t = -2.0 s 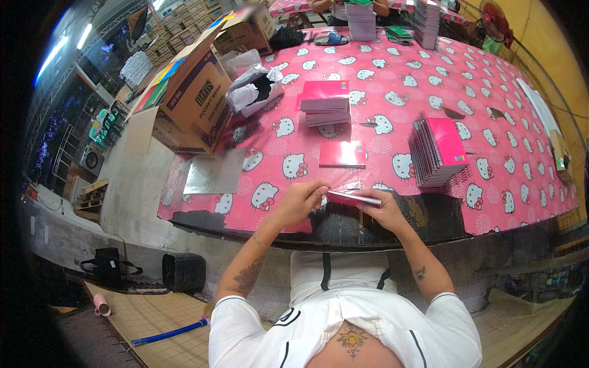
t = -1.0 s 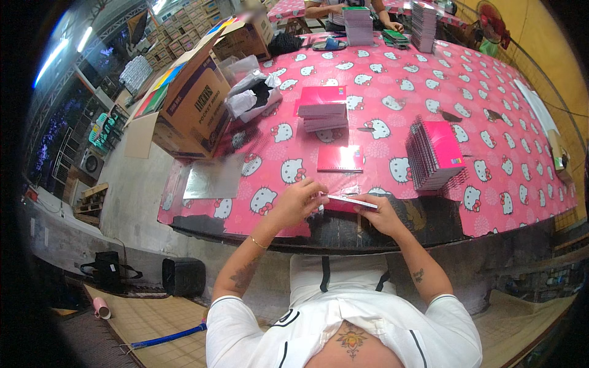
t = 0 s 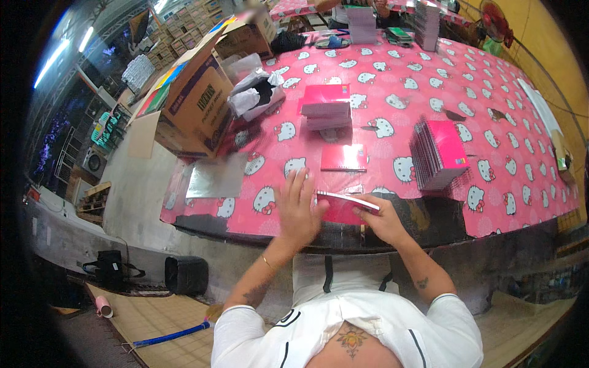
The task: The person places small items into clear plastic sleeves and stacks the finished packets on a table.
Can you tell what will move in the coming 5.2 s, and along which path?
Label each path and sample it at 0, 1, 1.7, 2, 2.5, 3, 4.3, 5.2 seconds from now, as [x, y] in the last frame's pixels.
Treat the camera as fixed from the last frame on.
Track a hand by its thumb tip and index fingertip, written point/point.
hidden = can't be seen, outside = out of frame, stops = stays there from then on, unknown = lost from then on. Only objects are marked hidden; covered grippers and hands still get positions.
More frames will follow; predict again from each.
pink notebook: [345, 205] [349, 211] [341, 216] [342, 214] [346, 215] [361, 217] [445, 135] [448, 141]
pink notebook: [343, 157] [343, 157] [343, 157] [343, 157] [343, 157] [343, 157] [347, 158] [356, 206]
left hand: [327, 208]/[318, 185] [347, 234]/[337, 207] [357, 246]/[342, 211] [361, 240]/[349, 204] [362, 229]/[353, 202] [356, 219]/[357, 210] [347, 174]/[347, 164] [291, 156]/[288, 151]
right hand: [355, 210]/[351, 198] [355, 218]/[349, 206] [351, 222]/[344, 208] [352, 221]/[343, 206] [350, 223]/[345, 210] [369, 217]/[368, 212] [426, 165]/[439, 141] [367, 210]/[370, 197]

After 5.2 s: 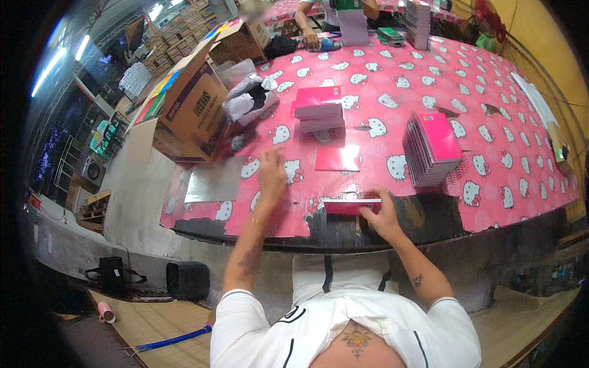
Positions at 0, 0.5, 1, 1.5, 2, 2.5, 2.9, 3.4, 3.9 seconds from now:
pink notebook: [351, 205] [348, 207] [349, 206] [349, 207] [348, 207] [347, 207] [352, 210] [351, 215] [354, 217]
left hand: [285, 158]/[282, 154] [316, 207]/[315, 202] [313, 200]/[314, 206] [313, 197]/[314, 203] [328, 208]/[327, 195] [342, 221]/[321, 187] [349, 224]/[326, 188] [350, 225]/[345, 203] [361, 238]/[349, 202]
right hand: [362, 209]/[364, 196] [361, 210]/[356, 202] [360, 210]/[356, 202] [360, 209]/[355, 201] [359, 211]/[354, 203] [354, 210]/[352, 199] [355, 212]/[351, 201] [353, 221]/[347, 209] [355, 223]/[346, 209]

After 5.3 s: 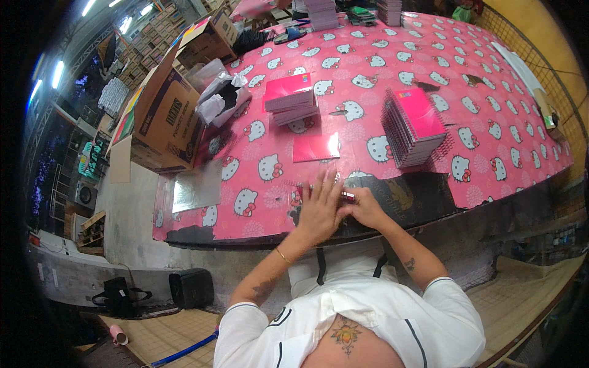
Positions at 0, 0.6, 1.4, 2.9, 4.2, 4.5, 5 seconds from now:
pink notebook: [339, 194] [345, 197] [357, 152] [419, 113] stops
pink notebook: [317, 147] [317, 147] [317, 147] [332, 201] [328, 198] stops
left hand: [347, 209]/[341, 187] [341, 198]/[342, 189] [345, 164]/[352, 152] [262, 154]/[261, 153] [293, 198]/[293, 199] [298, 198]/[298, 191] [300, 197]/[302, 191]
right hand: [340, 206]/[335, 193] [347, 200]/[343, 189] [398, 157]/[411, 130] [352, 204]/[343, 195] [339, 201]/[335, 193] stops

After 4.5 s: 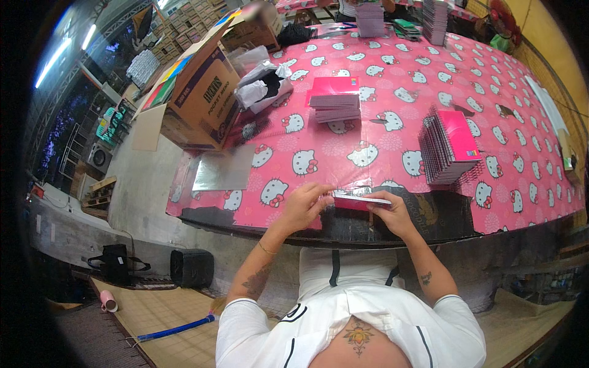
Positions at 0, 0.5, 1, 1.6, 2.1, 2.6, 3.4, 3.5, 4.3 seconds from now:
left hand: [331, 197]/[331, 190] [333, 196]/[335, 191] [337, 202]/[336, 188] [359, 225]/[342, 189] [342, 204]/[338, 198] [345, 210]/[334, 189] [349, 217]/[344, 194] [349, 218]/[344, 195] [362, 221]/[353, 192]
right hand: [369, 207]/[366, 200] [368, 204]/[365, 198] [366, 206]/[363, 198] [365, 202]/[363, 191] [360, 211]/[356, 203] stops

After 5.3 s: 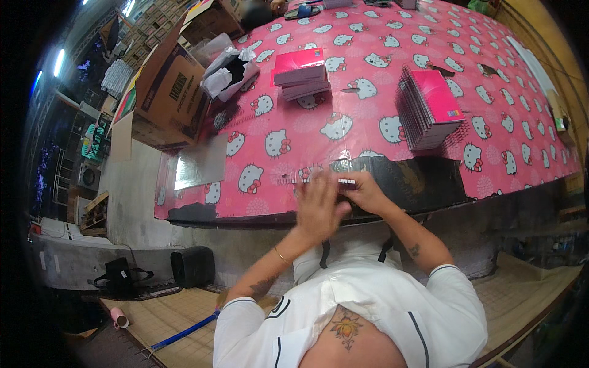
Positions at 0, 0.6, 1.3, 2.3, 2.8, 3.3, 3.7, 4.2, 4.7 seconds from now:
pink notebook: [339, 185] [343, 184] [352, 167] [436, 92] stops
stack of unbound pink notebooks: [299, 65] [299, 65] [299, 65] [299, 65] [300, 67] [282, 70] [281, 73] [272, 87] [321, 134]
left hand: [348, 205]/[336, 175] [340, 189]/[340, 179] [353, 172]/[348, 162] [387, 86]/[369, 69] [280, 63]/[282, 75] [269, 69]/[268, 76] [266, 72]/[266, 78] [253, 88]/[260, 87] [306, 154]/[296, 125]
right hand: [336, 190]/[330, 178] [353, 189]/[348, 176] [365, 170]/[368, 152] [438, 100]/[449, 75] [302, 93]/[314, 71] [297, 99]/[305, 75] [299, 98]/[304, 76] [298, 100]/[308, 74] [334, 149]/[340, 106]

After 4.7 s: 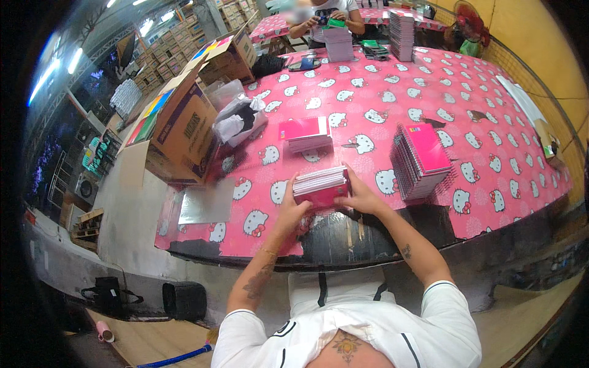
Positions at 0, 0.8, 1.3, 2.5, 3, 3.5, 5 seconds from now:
left hand: [307, 204]/[299, 177] [319, 198]/[322, 187] [263, 171]/[261, 165] [298, 227]/[297, 224] [311, 230]/[310, 219] [331, 240]/[314, 213] [351, 263]/[338, 231]
right hand: [333, 201]/[340, 161] [345, 182]/[351, 162] [346, 227]/[350, 214] [340, 230]/[336, 223] [340, 232]/[337, 224] [340, 231]/[337, 222] [336, 239]/[330, 226]

